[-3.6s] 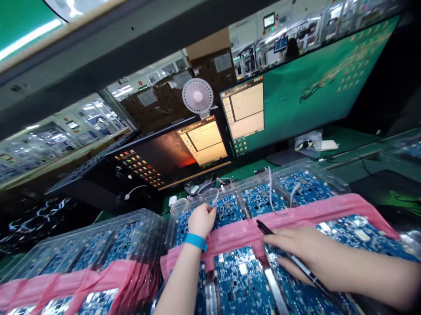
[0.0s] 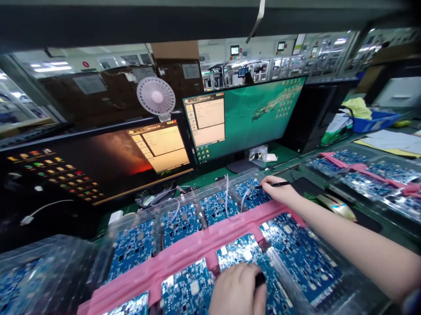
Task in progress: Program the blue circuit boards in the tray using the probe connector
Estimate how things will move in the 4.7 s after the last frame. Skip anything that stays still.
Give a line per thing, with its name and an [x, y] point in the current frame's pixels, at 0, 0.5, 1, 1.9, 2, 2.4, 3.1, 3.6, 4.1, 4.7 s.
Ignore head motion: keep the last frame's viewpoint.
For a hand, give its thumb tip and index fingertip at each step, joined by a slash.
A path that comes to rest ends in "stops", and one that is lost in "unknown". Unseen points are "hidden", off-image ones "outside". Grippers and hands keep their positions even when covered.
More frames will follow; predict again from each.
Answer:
black marker pen: [274, 185] [268, 186] [306, 204] [281, 263] [274, 249] [285, 268] [285, 273] [300, 292] [303, 302] [303, 304]
black marker cap: [260, 279] [261, 279] [243, 265] [245, 271] [245, 271] [258, 279] [263, 281] [268, 292] [271, 299] [273, 301]
long white probe connector cable: [230, 215] [230, 215] [230, 215] [230, 215] [230, 215] [231, 216] [239, 216] [256, 212] [252, 220] [253, 221]
left hand: [254, 290]/[261, 275] [258, 289]/[262, 274] [244, 268]/[245, 256] unknown
right hand: [262, 184]/[261, 188] [257, 186]/[256, 188] [273, 198]/[272, 202] [256, 269]/[234, 261] [264, 273]/[237, 249] [249, 194]/[250, 191] [248, 189]/[253, 191] [297, 224]/[305, 231] [290, 237]/[293, 243] [291, 237]/[293, 243]

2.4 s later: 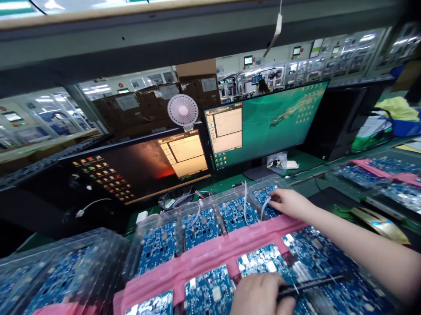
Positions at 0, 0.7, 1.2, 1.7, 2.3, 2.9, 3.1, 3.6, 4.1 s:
black marker pen: [316, 283] [316, 290] [336, 312] outside outside outside stops
black marker cap: [284, 291] [289, 295] [296, 307] outside outside [301, 314] stops
long white probe connector cable: [250, 222] [259, 223] [278, 220] [275, 228] [275, 228] [276, 234] [268, 230] stops
left hand: [286, 303]/[285, 290] outside/[287, 296] outside/[298, 309] outside outside outside outside/[300, 314] stops
right hand: [270, 201]/[270, 198] [268, 195]/[274, 198] [327, 236]/[338, 245] [320, 250]/[323, 257] [320, 250]/[324, 257] [317, 258]/[322, 261] [353, 235]/[352, 233] [326, 262]/[308, 245] [315, 255]/[312, 255]

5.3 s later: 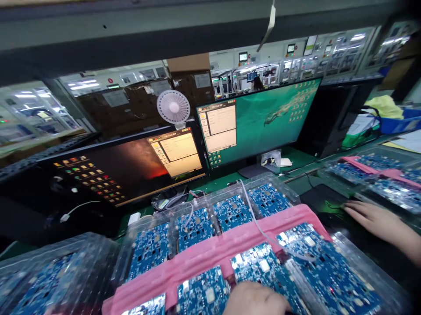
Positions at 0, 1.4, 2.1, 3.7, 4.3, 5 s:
black marker pen: hidden [315, 268] [214, 216] hidden [222, 282] [222, 280]
black marker cap: hidden [241, 278] [206, 270] [207, 290] [206, 248] [211, 248]
left hand: outside/[286, 312] [242, 295]/[238, 285] [207, 277]/[205, 280] [206, 299]/[214, 291] [184, 237]/[181, 242] [184, 226]/[183, 235]
right hand: [346, 214]/[344, 208] [281, 237]/[264, 238] [203, 217]/[205, 224] unknown

